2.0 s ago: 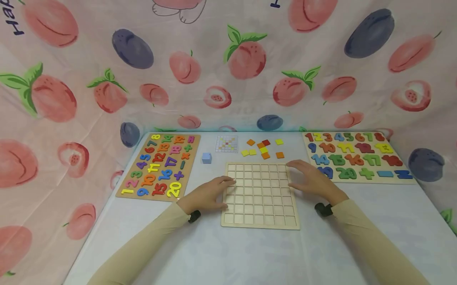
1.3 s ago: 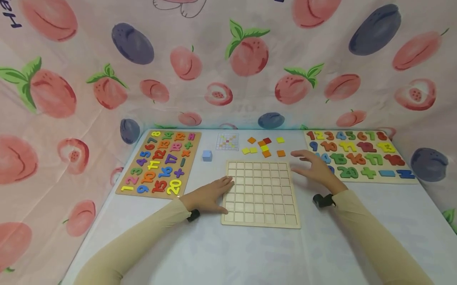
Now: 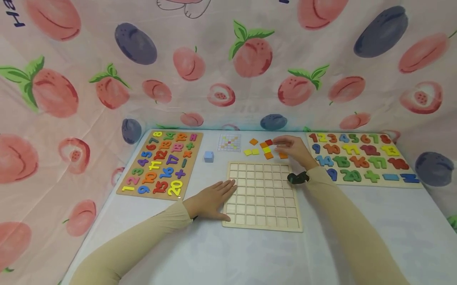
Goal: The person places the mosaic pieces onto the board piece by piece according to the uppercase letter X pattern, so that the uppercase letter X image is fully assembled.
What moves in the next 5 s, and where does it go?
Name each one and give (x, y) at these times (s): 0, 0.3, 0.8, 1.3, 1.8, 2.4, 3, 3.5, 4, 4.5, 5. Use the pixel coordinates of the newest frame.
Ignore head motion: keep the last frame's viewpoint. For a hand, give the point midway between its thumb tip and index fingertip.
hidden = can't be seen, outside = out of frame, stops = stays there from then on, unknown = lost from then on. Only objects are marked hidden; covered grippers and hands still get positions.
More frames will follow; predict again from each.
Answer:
right hand: (275, 145) (271, 144) (262, 145) (257, 148) (255, 151) stops

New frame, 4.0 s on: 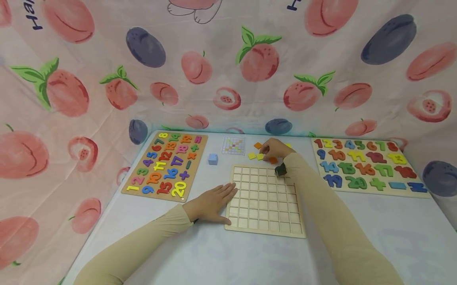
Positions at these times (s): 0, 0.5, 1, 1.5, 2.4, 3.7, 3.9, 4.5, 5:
yellow square mosaic tile: (260, 157) (260, 157) (261, 155) (263, 153) (249, 170) (245, 176) stops
right hand: (262, 157) (262, 157) (262, 156) (266, 154) (252, 171) (248, 178) stops

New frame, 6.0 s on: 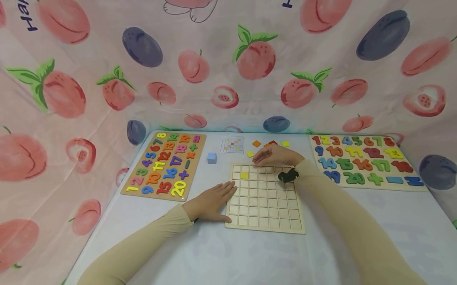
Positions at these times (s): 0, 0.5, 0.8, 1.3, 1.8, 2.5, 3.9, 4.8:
right hand: (256, 162) (262, 146) (257, 146) (251, 149) (252, 153) (251, 155) (256, 156) (255, 158)

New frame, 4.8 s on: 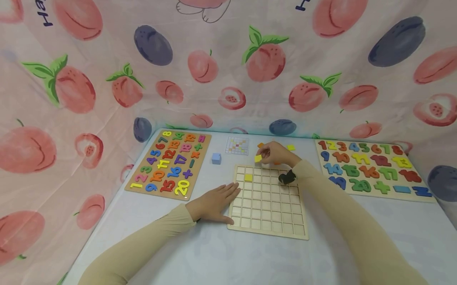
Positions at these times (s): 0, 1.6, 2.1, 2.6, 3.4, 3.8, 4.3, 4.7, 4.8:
yellow square mosaic tile: (258, 158) (258, 185) stops
right hand: (260, 160) (260, 187) (260, 187) (260, 185) (263, 181) (269, 167) (278, 146) stops

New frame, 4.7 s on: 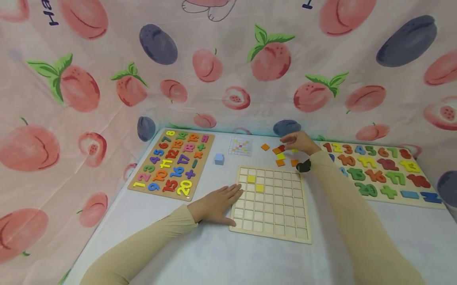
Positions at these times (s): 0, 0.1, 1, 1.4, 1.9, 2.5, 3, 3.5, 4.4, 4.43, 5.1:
red square mosaic tile: (281, 148) (281, 148) (283, 149) (282, 150) (284, 150) (284, 150) (285, 150) (286, 149) (282, 154) (281, 156) (276, 178)
right hand: (283, 145) (283, 145) (284, 150) (284, 150) (285, 150) (285, 152) (286, 151) (286, 151) (283, 155) (283, 156) (277, 179)

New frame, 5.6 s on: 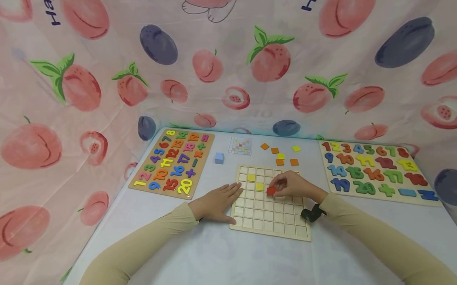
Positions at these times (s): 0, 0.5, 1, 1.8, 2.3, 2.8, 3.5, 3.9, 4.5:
right hand: (272, 192) (272, 196) (271, 197) (272, 196) (272, 194) (281, 178) (292, 151) (294, 156) (294, 162)

